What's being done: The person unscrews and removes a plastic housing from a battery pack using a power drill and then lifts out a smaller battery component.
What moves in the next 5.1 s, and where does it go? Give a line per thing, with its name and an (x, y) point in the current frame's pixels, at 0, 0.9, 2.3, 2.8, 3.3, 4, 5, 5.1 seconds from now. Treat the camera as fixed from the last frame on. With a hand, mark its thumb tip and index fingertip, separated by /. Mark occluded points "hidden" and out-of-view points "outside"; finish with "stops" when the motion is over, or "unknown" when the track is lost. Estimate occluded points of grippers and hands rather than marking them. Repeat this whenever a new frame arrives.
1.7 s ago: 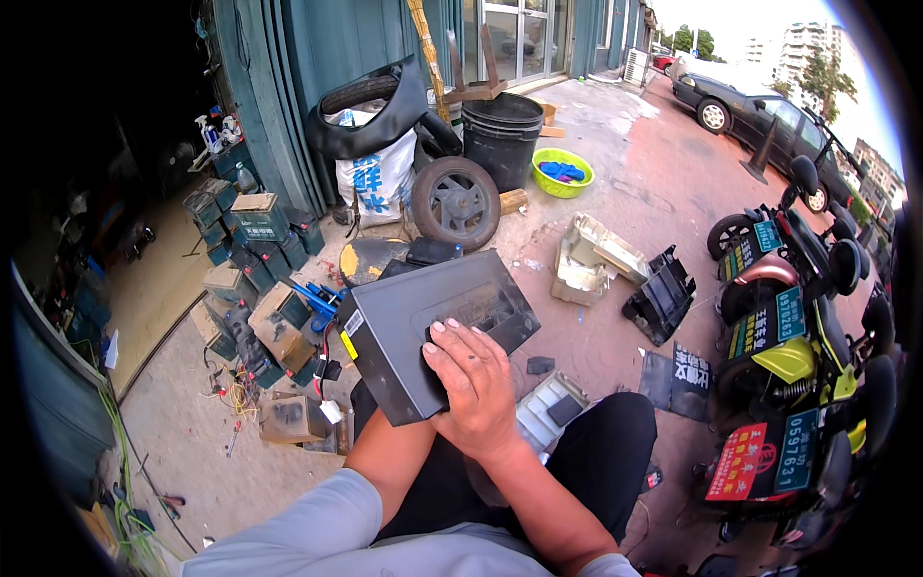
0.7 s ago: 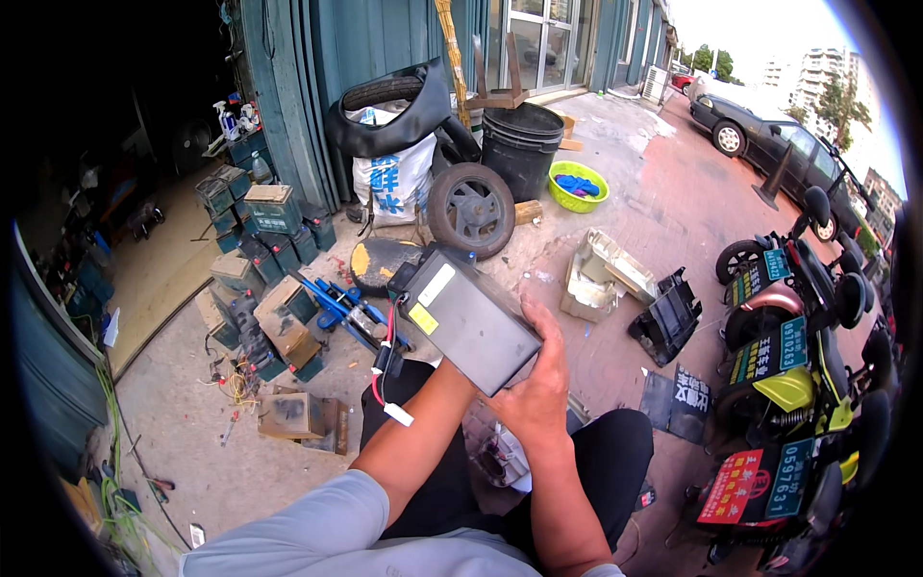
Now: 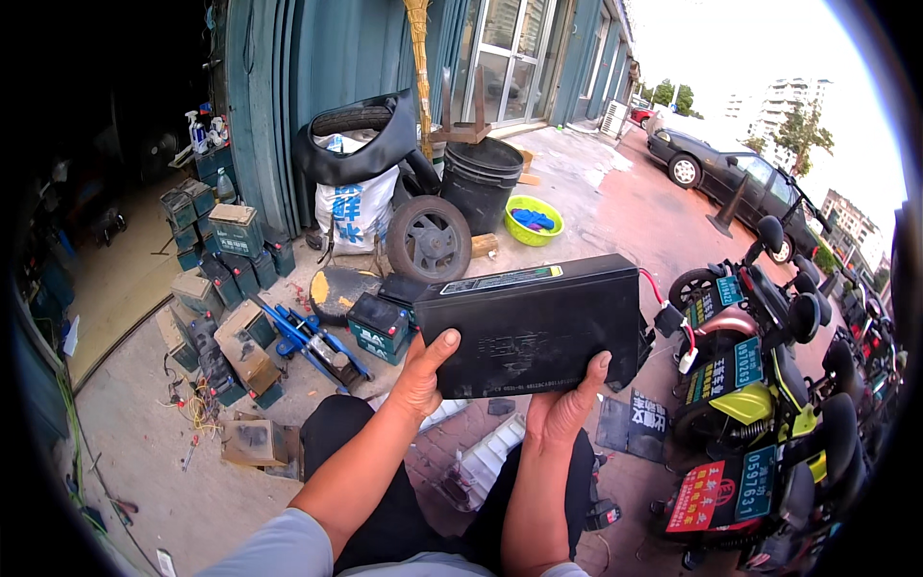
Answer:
black rectangular battery pack: (531, 329) (529, 348) (551, 373) (568, 378) (554, 363) (519, 351) (511, 355) (507, 369)
left hand: (450, 327)/(459, 306) (474, 345)/(474, 320) (479, 419)/(500, 366) (486, 399)/(512, 368) (461, 361)/(496, 363) (441, 321)/(479, 327) (402, 309)/(427, 308) (404, 299)/(434, 315)
right hand: (606, 359)/(590, 326) (600, 356)/(576, 329) (593, 371)/(564, 334) (606, 382)/(587, 347) (638, 391)/(620, 343) (627, 365)/(610, 334) (617, 370)/(596, 350) (620, 367)/(586, 351)

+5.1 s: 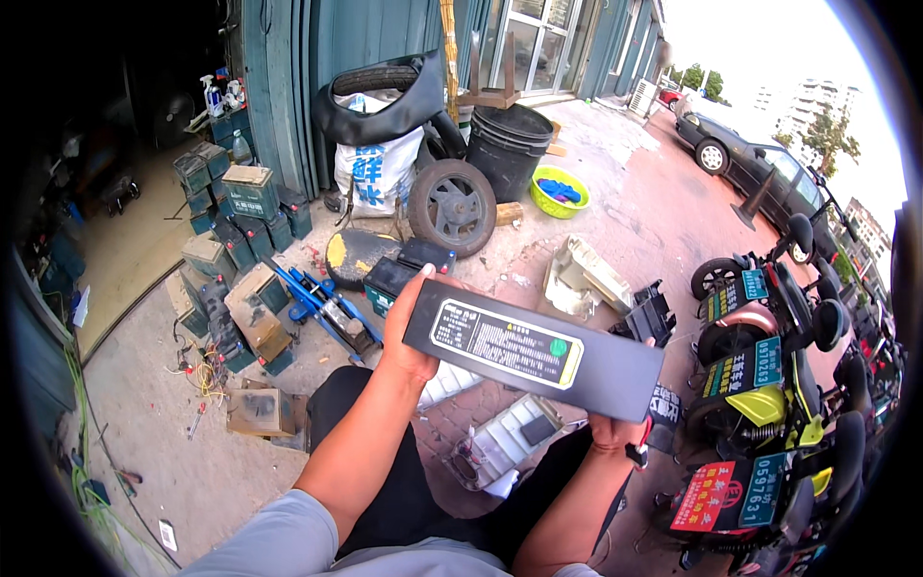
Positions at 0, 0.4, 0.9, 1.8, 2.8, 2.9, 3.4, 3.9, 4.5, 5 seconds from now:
black rectangular battery pack: (534, 349) (520, 384) (511, 390) (515, 399) (540, 341) (540, 340) (534, 352) (529, 350) stops
left hand: (426, 268)/(457, 285) (415, 281)/(444, 300) (409, 285)/(427, 299) (409, 284)/(423, 308) (435, 282)/(465, 291) (435, 278)/(469, 290) (431, 286)/(473, 308) (423, 276)/(466, 299) (466, 286)/(472, 296) (462, 284)/(476, 298)
right hand: (650, 355)/(616, 335) (668, 366)/(622, 347) (659, 399)/(627, 381) (652, 421)/(630, 416) (659, 366)/(631, 342) (649, 367)/(634, 344) (635, 363)/(622, 345) (630, 352)/(616, 343) stops

